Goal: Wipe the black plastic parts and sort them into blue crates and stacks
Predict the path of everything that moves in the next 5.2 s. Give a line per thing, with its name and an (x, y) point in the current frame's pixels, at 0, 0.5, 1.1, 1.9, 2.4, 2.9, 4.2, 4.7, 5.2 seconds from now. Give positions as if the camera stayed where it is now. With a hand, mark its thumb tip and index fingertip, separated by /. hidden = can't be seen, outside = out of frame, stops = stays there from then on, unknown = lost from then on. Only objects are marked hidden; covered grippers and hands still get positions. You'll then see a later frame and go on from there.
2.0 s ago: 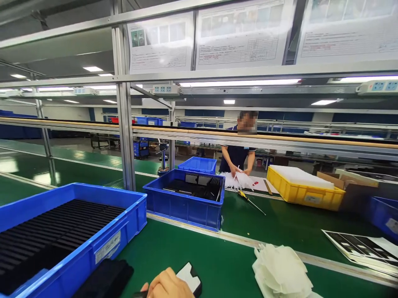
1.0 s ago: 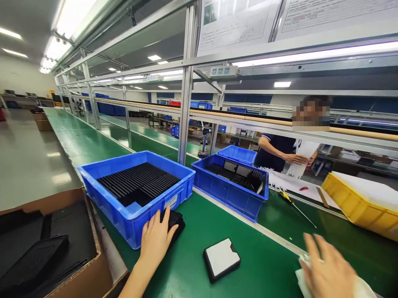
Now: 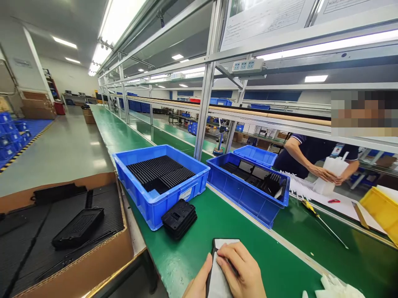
black plastic plate: (217, 276) (214, 276) (211, 278) (178, 205) (186, 211) (175, 214) (175, 214) (175, 214) hidden
black plastic plate: (226, 244) (226, 244) (226, 244) (226, 244) (226, 244) (228, 250) (222, 288) (195, 240) (183, 204)
white backing sheet: (219, 279) (215, 280) (211, 285) outside hidden hidden hidden hidden hidden
white backing sheet: (226, 243) (226, 243) (226, 243) (226, 243) (226, 243) (228, 249) (221, 294) (232, 295) hidden
left hand: (213, 262)/(222, 255) (211, 264)/(218, 261) (209, 250)/(219, 249) (181, 203)/(169, 185) (191, 210)/(184, 199) (219, 263)/(222, 235) (220, 252)/(232, 259) (192, 219)/(196, 212) (186, 210)/(184, 197)
right hand: (222, 257)/(218, 256) (223, 260)/(220, 269) (225, 266)/(223, 277) (333, 291)/(347, 296) outside/(296, 294) unknown

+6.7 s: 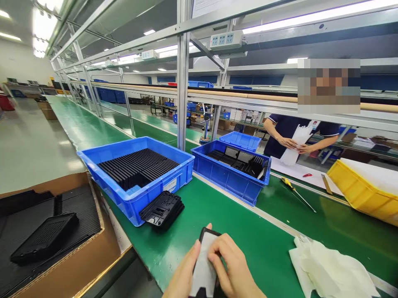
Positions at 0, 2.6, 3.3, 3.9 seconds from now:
stack of black plastic plates: (163, 211) (181, 224) (192, 242) (192, 244)
left hand: (201, 242)/(210, 232) (179, 231)/(167, 208) (186, 286)/(176, 218) outside/(179, 221)
right hand: (214, 249)/(213, 260) (192, 224)/(199, 198) (202, 256)/(219, 220) (198, 275)/(217, 224)

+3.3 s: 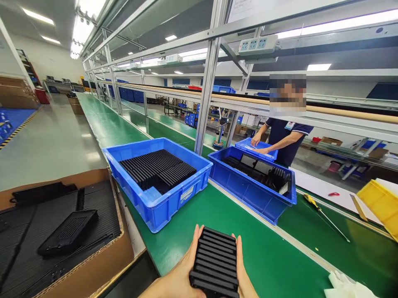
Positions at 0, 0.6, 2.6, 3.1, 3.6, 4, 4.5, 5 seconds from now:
stack of black plastic plates: (215, 262) (215, 265) (151, 181) (147, 183) (154, 190) stops
small bunch of black plates: hidden hidden hidden hidden (175, 154) (187, 162) (186, 165) (158, 178)
right hand: (224, 279)/(239, 236) outside/(238, 241) (152, 178)/(151, 180) (139, 187)/(152, 174) (173, 154)/(172, 159) (185, 160)/(189, 165) (186, 161)/(187, 167) (165, 175)/(165, 176)

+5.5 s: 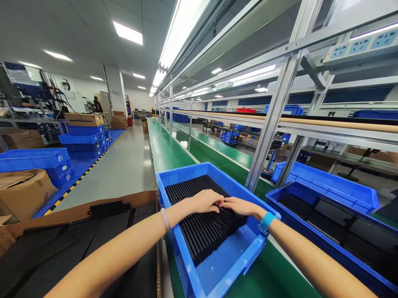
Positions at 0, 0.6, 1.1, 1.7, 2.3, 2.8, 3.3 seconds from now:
small bunch of black plates: (231, 217) (233, 212) (249, 219) (241, 232) (239, 234) (242, 233) hidden
left hand: (220, 214)/(221, 209) (217, 205)/(218, 183) (205, 245)/(222, 218) (204, 240)/(221, 215) (203, 238)/(221, 216) (205, 239)/(221, 217) (202, 238)/(219, 215)
right hand: (218, 209)/(222, 209) (230, 209)/(231, 202) (254, 213)/(247, 215) (248, 220)/(248, 224) (243, 221)/(247, 225) (244, 213)/(245, 218) unknown

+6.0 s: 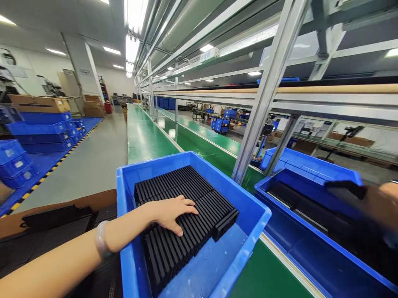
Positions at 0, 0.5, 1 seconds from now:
left hand: (179, 238)/(198, 215) (179, 231)/(197, 211) (181, 221)/(193, 206)

